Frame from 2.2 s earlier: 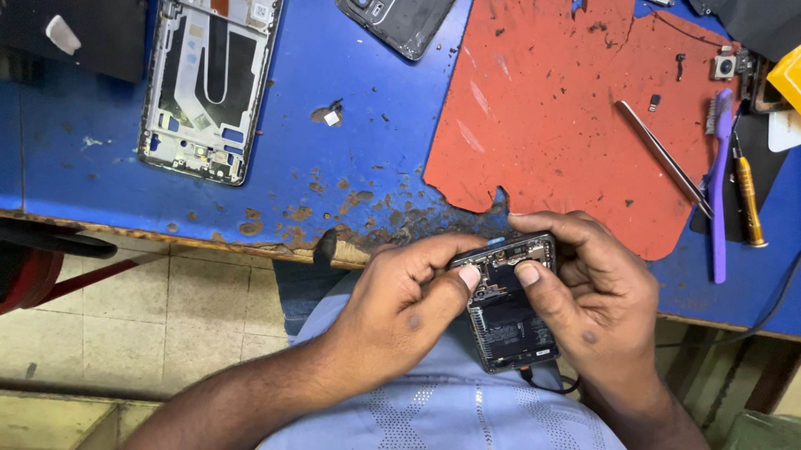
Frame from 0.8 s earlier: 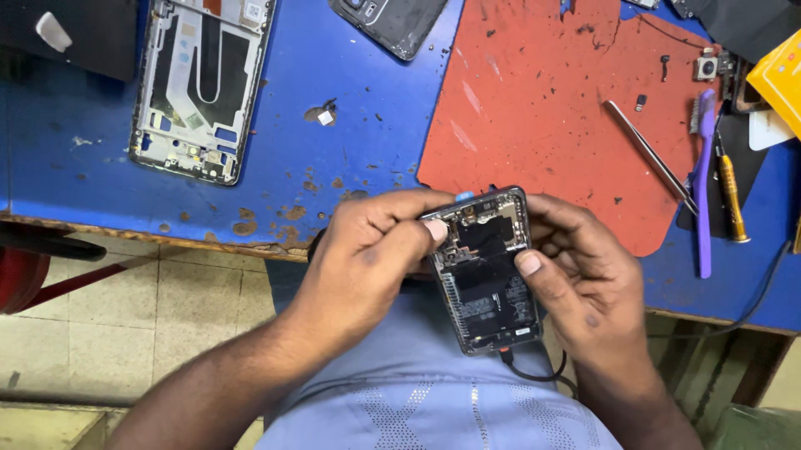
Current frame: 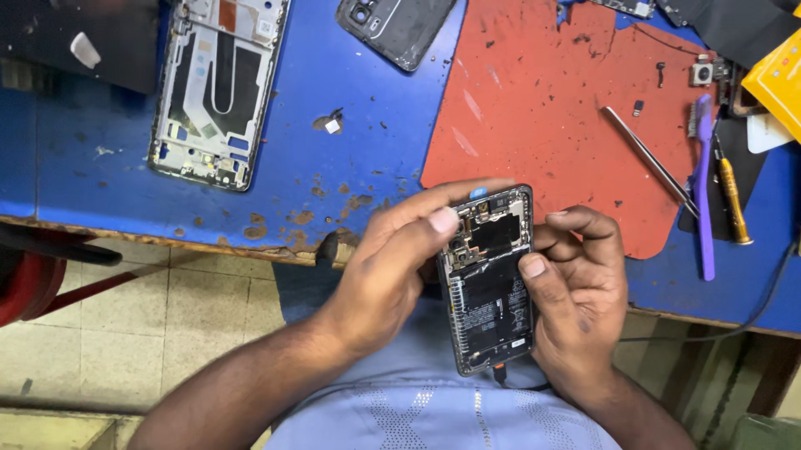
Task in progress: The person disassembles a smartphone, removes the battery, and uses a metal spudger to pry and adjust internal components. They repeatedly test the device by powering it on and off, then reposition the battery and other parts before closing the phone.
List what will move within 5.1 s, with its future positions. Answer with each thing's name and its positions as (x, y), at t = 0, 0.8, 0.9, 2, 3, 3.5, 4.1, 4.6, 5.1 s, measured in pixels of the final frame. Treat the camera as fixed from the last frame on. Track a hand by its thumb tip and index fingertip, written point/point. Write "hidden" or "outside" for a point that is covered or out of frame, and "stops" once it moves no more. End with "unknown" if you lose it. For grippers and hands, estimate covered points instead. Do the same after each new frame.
opened smartphone with exposed battery: (489, 280) (470, 276) (470, 275) (471, 279) (475, 289) (470, 291) (473, 292) (465, 293) (469, 284)
left hand: (444, 216)/(500, 192) (419, 186)/(508, 167) (422, 186)/(508, 170) (402, 180)/(521, 188) (421, 192)/(540, 188) (418, 192)/(530, 197) (422, 188)/(533, 196) (432, 189)/(526, 199) (411, 176)/(535, 188)
right hand: (531, 263)/(556, 221) (477, 283)/(492, 248) (484, 273)/(490, 247) (487, 274)/(500, 240) (492, 256)/(475, 224) (492, 264)/(471, 222) (495, 270)/(464, 241) (502, 263)/(468, 240) (500, 250)/(484, 228)

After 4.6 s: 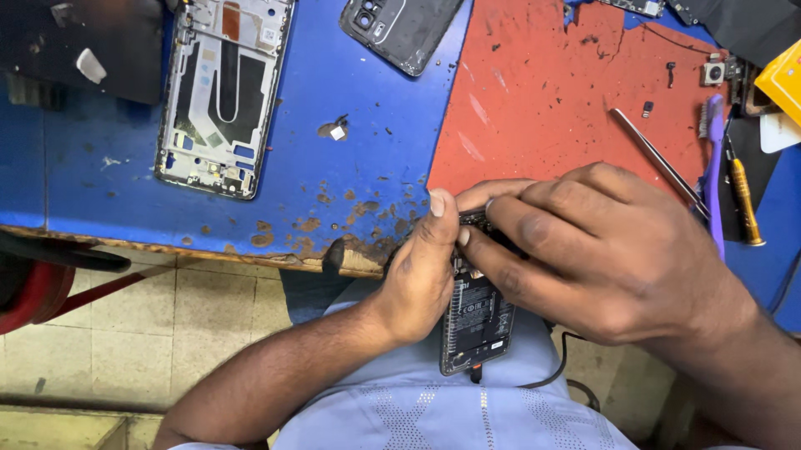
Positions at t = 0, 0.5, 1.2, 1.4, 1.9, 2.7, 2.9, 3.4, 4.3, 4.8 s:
opened smartphone with exposed battery: (477, 292) (481, 283) (478, 291) (478, 291) (480, 279) (476, 257) (496, 234) (557, 224) (541, 219) (540, 213)
left hand: (441, 192)/(534, 199) (421, 179)/(542, 187) (435, 193)/(537, 196) (431, 188)/(536, 196) (420, 172)/(531, 192) (486, 211)/(494, 139) (493, 202)/(492, 114) (548, 225)/(549, 198) (535, 219)/(538, 187) (535, 214)/(536, 185)
right hand: (512, 261)/(479, 240) (510, 249)/(494, 227) (501, 263)/(478, 217) (509, 267)/(486, 224) (478, 335)/(495, 282) (450, 351)/(493, 272) (521, 297)/(523, 259) (591, 280)/(611, 210) (579, 278)/(615, 210) (579, 276)/(622, 203)

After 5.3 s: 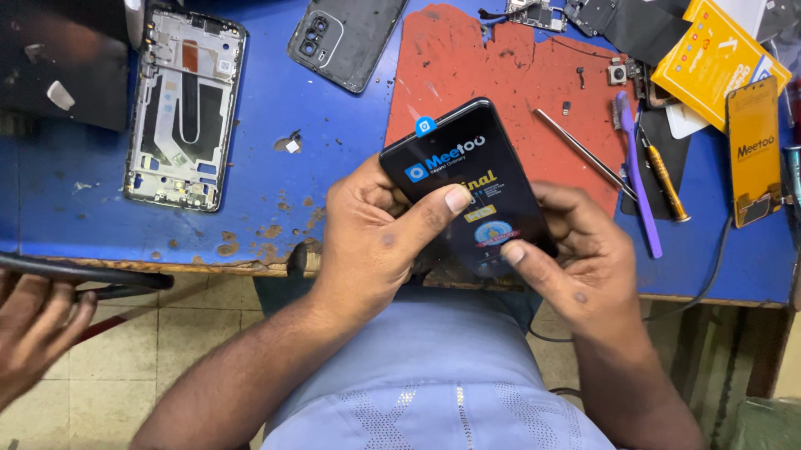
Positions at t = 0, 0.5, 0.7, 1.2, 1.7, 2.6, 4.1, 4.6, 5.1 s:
opened smartphone with exposed battery: (469, 194) (499, 174) (494, 169) (499, 155) (511, 145) (513, 145) (511, 141) (518, 145) (510, 144)
black charging cable: (673, 310) (673, 310) (673, 310) (673, 310) (560, 322) (587, 279) (587, 279) (588, 281) (585, 286)
left hand: (454, 196)/(455, 169) (381, 188)/(387, 91) (386, 177)/(402, 112) (445, 218)/(464, 169) (453, 201)/(460, 184) (463, 202)/(461, 180) (460, 202)/(459, 183) (462, 203)/(460, 181) (454, 201)/(456, 181)
right hand: (513, 249)/(522, 192) (544, 193)/(527, 168) (537, 199)/(514, 169) (531, 232)/(521, 196) (563, 211)/(579, 187) (538, 227)/(565, 171) (589, 189)/(581, 146) (549, 229)/(560, 208) (553, 225)/(560, 202)

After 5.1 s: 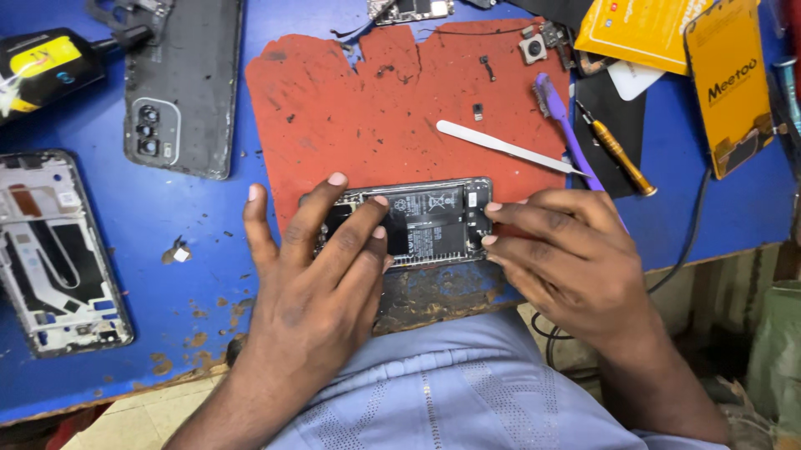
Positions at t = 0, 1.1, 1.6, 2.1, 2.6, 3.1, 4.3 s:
black plastic motherboard cover: (133, 13) (133, 13) outside outside (277, 132) (404, 197) (300, 224)
left hand: (379, 262)/(376, 240) (173, 241)/(138, 203) unknown
right hand: (497, 255)/(495, 237) (406, 309)/(387, 246) (397, 306)/(378, 244) (397, 308)/(377, 248) (435, 286)/(426, 236) (413, 209)/(398, 172) outside

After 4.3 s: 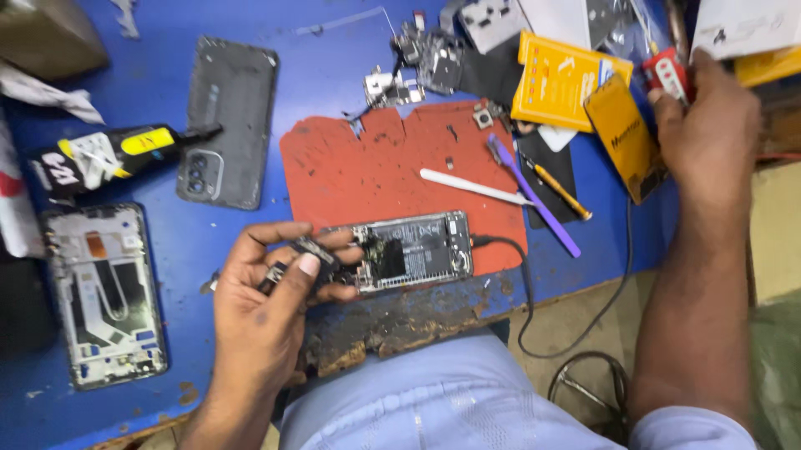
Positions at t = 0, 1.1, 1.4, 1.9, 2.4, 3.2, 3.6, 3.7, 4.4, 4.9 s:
black plastic motherboard cover: (304, 260) (302, 275) (303, 276) (306, 276) (304, 279) (311, 286) (311, 284) (306, 281) (256, 262) (269, 272)
red cordless soldering iron: (670, 79) (390, 255) (395, 256) (397, 255) (405, 254) (404, 261) (406, 269) (403, 267) (350, 288) (336, 298)
left hand: (310, 255)/(310, 227) (326, 265)/(323, 251) (329, 264)/(328, 256) (330, 265)/(329, 258) (327, 271)/(328, 255) (306, 254)/(325, 259) (304, 253)/(324, 260) (295, 250)/(321, 251) (186, 238)/(275, 194) (186, 252)/(302, 215)
right hand: (668, 95)/(694, 63) (422, 263)/(416, 218) (425, 267)/(421, 220) (431, 267)/(424, 220) (436, 265)/(426, 221) (437, 269)/(426, 223) (440, 274)/(427, 234) (438, 271)/(425, 231) (394, 284)/(382, 244) (381, 296)/(370, 252)

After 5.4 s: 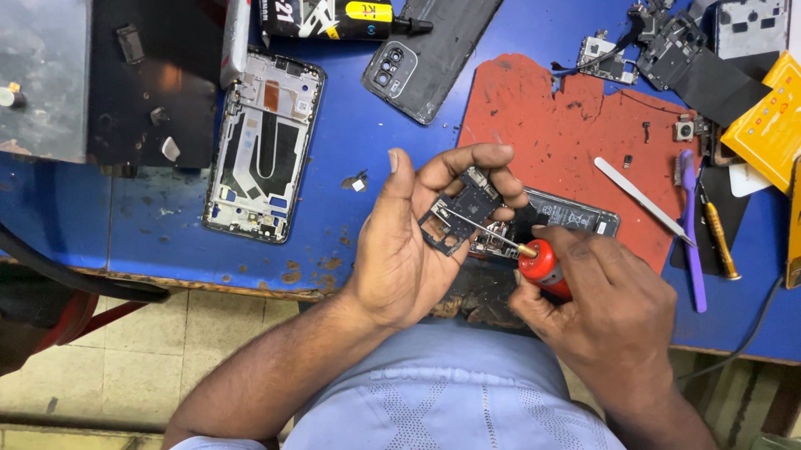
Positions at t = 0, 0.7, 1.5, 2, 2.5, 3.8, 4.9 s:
black plastic motherboard cover: (461, 210) (450, 197) (460, 209) (502, 230) (538, 225) (508, 212) (492, 207)
red cordless soldering iron: (543, 265) (589, 267) (742, 232) (759, 236) stops
left hand: (385, 151)/(495, 153) (381, 146)/(474, 149) (430, 177)/(471, 153) (476, 205)/(519, 171) (475, 245)/(483, 179) (501, 247)/(487, 216) (481, 251)/(481, 205)
right hand: (523, 275)/(545, 234) (565, 274)/(600, 232) (694, 239)/(742, 214) (484, 276)/(522, 217) (521, 271)/(579, 210) (528, 242)/(544, 233) (522, 252)/(518, 237)

